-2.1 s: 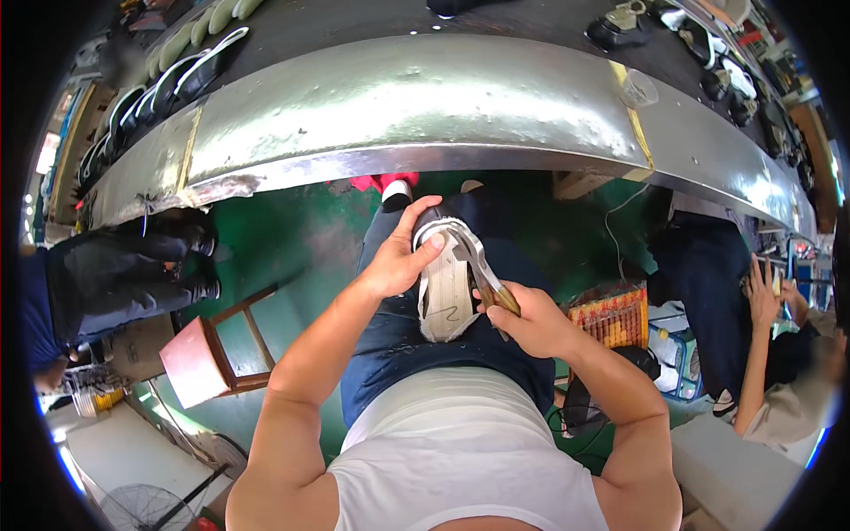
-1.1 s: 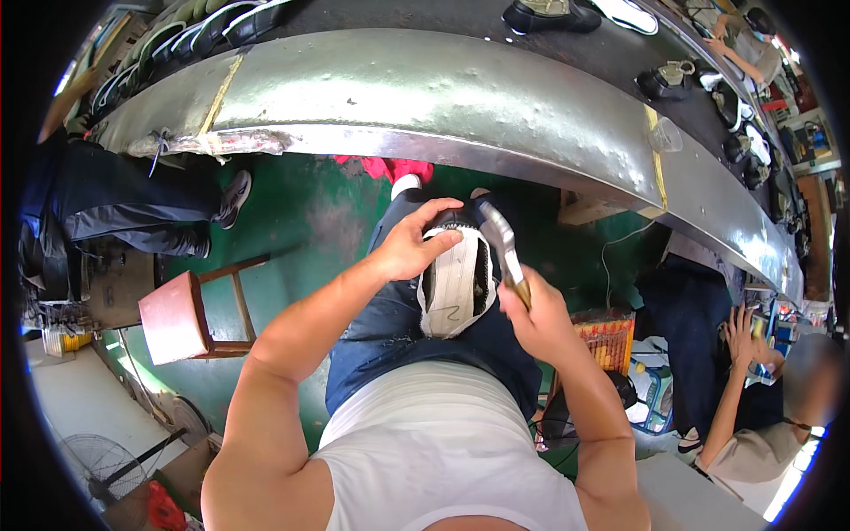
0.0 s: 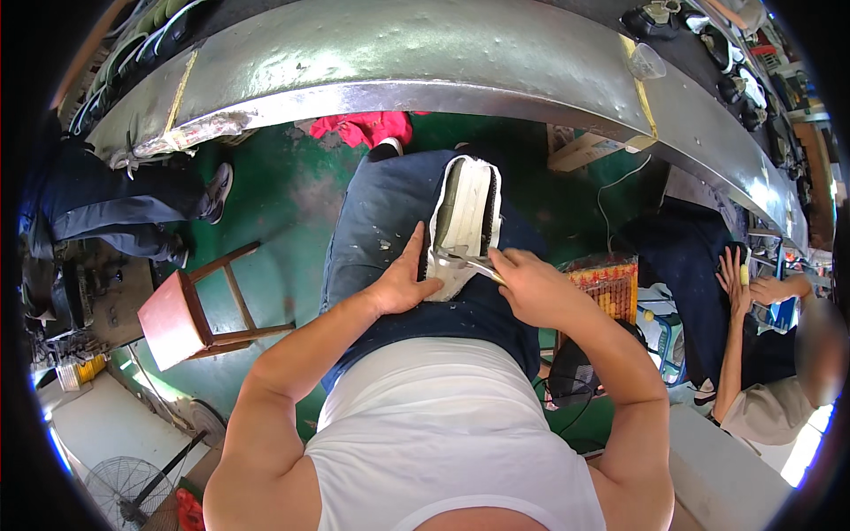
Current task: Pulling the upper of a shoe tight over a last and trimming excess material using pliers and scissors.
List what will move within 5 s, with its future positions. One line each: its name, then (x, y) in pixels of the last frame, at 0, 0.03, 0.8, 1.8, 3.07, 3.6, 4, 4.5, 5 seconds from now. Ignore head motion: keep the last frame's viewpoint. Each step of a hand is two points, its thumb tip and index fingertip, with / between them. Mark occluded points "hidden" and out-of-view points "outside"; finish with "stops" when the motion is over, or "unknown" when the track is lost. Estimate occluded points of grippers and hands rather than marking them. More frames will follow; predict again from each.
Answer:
metal lasting pliers: (478, 265) (478, 264) (477, 218) (479, 232) (467, 207) (485, 225) (480, 228) (513, 252) (501, 246)
black shoe on a last: (464, 228) (465, 228) (460, 217) (456, 221) (467, 263) (459, 277) (447, 272) (456, 243) (458, 238)
left hand: (437, 283)/(418, 223) (437, 280)/(422, 224) (436, 231)/(425, 197) (447, 261)/(416, 213) (472, 295)/(451, 237) (410, 299)/(419, 276) (343, 184)/(353, 193) (443, 194)/(463, 203) (442, 200)/(453, 201)
right hand: (501, 284)/(493, 251) (500, 282)/(494, 251) (502, 242)/(503, 225) (484, 250)/(494, 246) (485, 229)/(489, 206) (500, 244)/(503, 218) (495, 247)/(496, 220) (507, 274)/(504, 269) (498, 280)/(496, 279)

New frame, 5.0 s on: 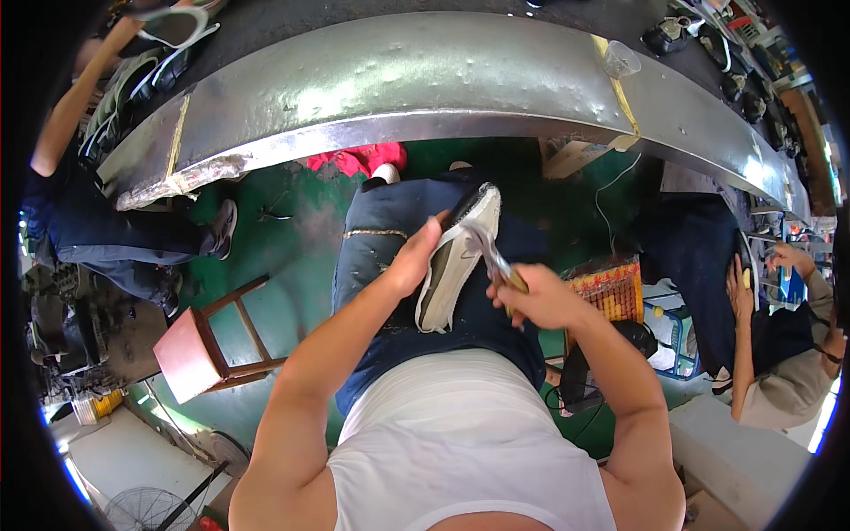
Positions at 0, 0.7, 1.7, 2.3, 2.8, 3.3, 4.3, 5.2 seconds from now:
metal lasting pliers: (497, 262) (477, 254) (481, 270) (484, 223) (460, 265) (474, 286) (480, 313) (470, 270)
left hand: (435, 222)/(448, 221) (439, 258)/(428, 227) (448, 215)/(453, 218) (455, 229)/(451, 229) (445, 225)/(446, 226) (453, 234)/(447, 220) (452, 254)/(431, 223) (450, 290)/(415, 243)
right hand: (497, 295)/(495, 294) (475, 275)/(477, 274) (479, 274)/(473, 291) (482, 243)/(493, 253) (476, 288)/(485, 274) (487, 295)/(502, 291) (494, 320)/(505, 314) (475, 286)/(491, 293)

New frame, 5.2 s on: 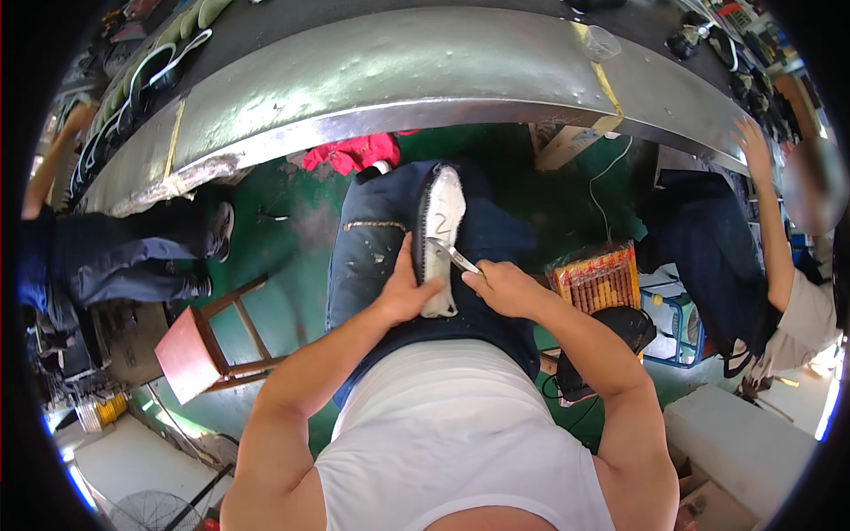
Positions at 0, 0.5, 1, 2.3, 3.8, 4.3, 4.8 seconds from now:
metal lasting pliers: (461, 260) (480, 269) (458, 293) (458, 293) (524, 258) (537, 205) (586, 307)
black shoe on a last: (440, 239) (392, 159) (398, 152) (422, 237) (394, 74) stops
left hand: (442, 281)/(407, 236) (336, 165)/(405, 152) (337, 153)/(421, 137) (420, 213)/(414, 208) (363, 195)/(347, 162) (336, 258)/(326, 275) (381, 239)/(334, 187)
right hand: (466, 275)/(483, 283) (487, 284)/(505, 284) (458, 242)/(465, 187) (434, 198)/(423, 211) (525, 290)/(527, 276) (531, 219)/(543, 214) (579, 303)/(589, 294)

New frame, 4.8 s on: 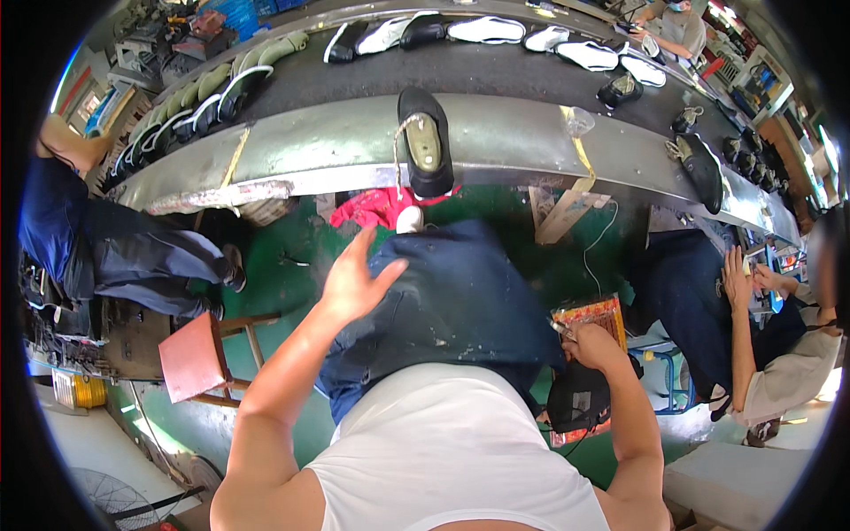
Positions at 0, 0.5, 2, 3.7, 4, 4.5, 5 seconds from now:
metal lasting pliers: (566, 333) (546, 150) (496, 83) (428, 238) (426, 236) (414, 217) (469, 283)
black shoe on a last: (425, 141) (502, 87) (524, 66) (503, 66) stops
black shoe on a last: (486, 31) (486, 31) (373, 251) (410, 271) (412, 270) (412, 269) (447, 280)
left hand: (401, 266)/(368, 224) (499, 112)/(482, 86) (347, 296)/(349, 260) (408, 247)/(409, 225) (410, 246)/(411, 225) (411, 247)/(411, 226) (416, 310)/(423, 266)
right hand: (566, 346)/(575, 338) (542, 205)/(550, 190) (505, 100)/(503, 98) (447, 285)/(443, 290) (444, 278)/(449, 273) (439, 259)/(451, 262) (463, 307)/(468, 301)

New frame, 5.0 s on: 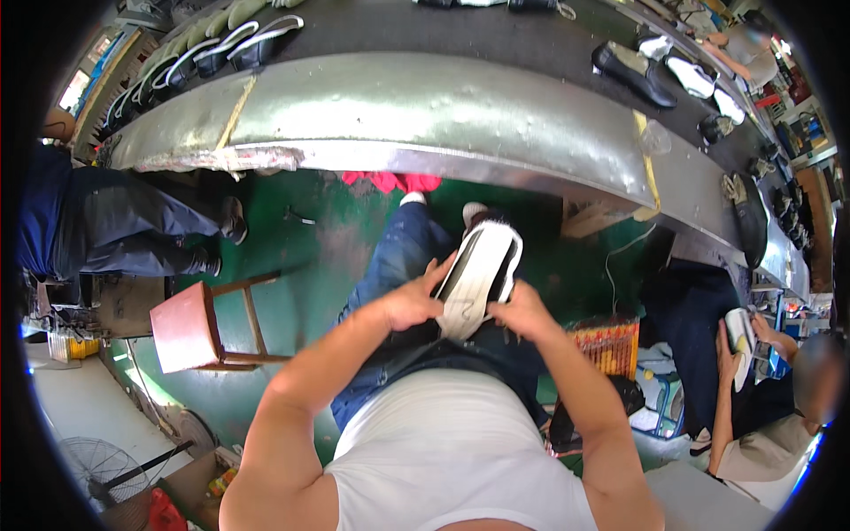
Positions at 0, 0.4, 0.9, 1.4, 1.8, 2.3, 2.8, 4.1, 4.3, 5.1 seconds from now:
metal lasting pliers: (509, 300) (498, 310) (480, 305) (507, 267) (494, 246) (518, 293) (532, 296) (497, 288) (485, 289) (498, 258)
left hand: (436, 305)/(451, 255) (462, 323)/(452, 268) (440, 258)/(446, 260) (465, 278)/(468, 243) (472, 295)/(475, 256) (458, 316)/(449, 255) (495, 221)/(472, 212) (468, 278)/(449, 249) (460, 283)/(445, 248) (469, 288)/(454, 250)
right hand: (487, 307)/(493, 299) (516, 327)/(516, 312) (491, 326)/(498, 315) (510, 291)/(521, 289) (496, 254)/(507, 262) (509, 309)/(506, 310) (522, 312)/(521, 303) (493, 306)/(493, 313) (478, 305)/(480, 313) (499, 267)/(513, 282)

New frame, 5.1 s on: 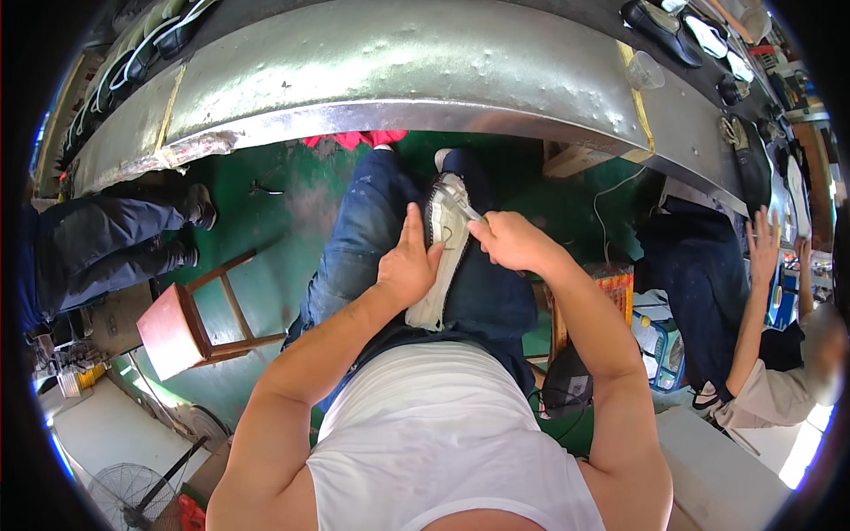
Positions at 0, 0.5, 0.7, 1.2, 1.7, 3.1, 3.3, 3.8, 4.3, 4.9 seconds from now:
metal lasting pliers: (469, 212) (464, 297) (457, 298) (471, 275) (503, 275) (564, 138) (569, 157) (561, 125) (546, 192) (482, 259)
black shoe on a last: (440, 252) (440, 253) (439, 253) (449, 248) (422, 189) outside stops
black shoe on a last: hidden hidden hidden hidden hidden outside outside outside (449, 287) (420, 254)
left hand: (440, 248)/(420, 208) (450, 250)/(424, 212) (448, 248)/(421, 210) (442, 292)/(411, 242) (350, 192)/(424, 195) outside outside outside/(293, 7) (427, 321)/(413, 257) (433, 222)/(420, 164)
right hand: (470, 223)/(488, 238) (484, 324)/(490, 318) (474, 314)/(487, 304) (476, 294)/(488, 302) (507, 277)/(496, 292) (580, 146)/(585, 119) (584, 164)/(587, 131) (575, 136)/(581, 109) (537, 216)/(548, 207) (484, 298)/(486, 283)

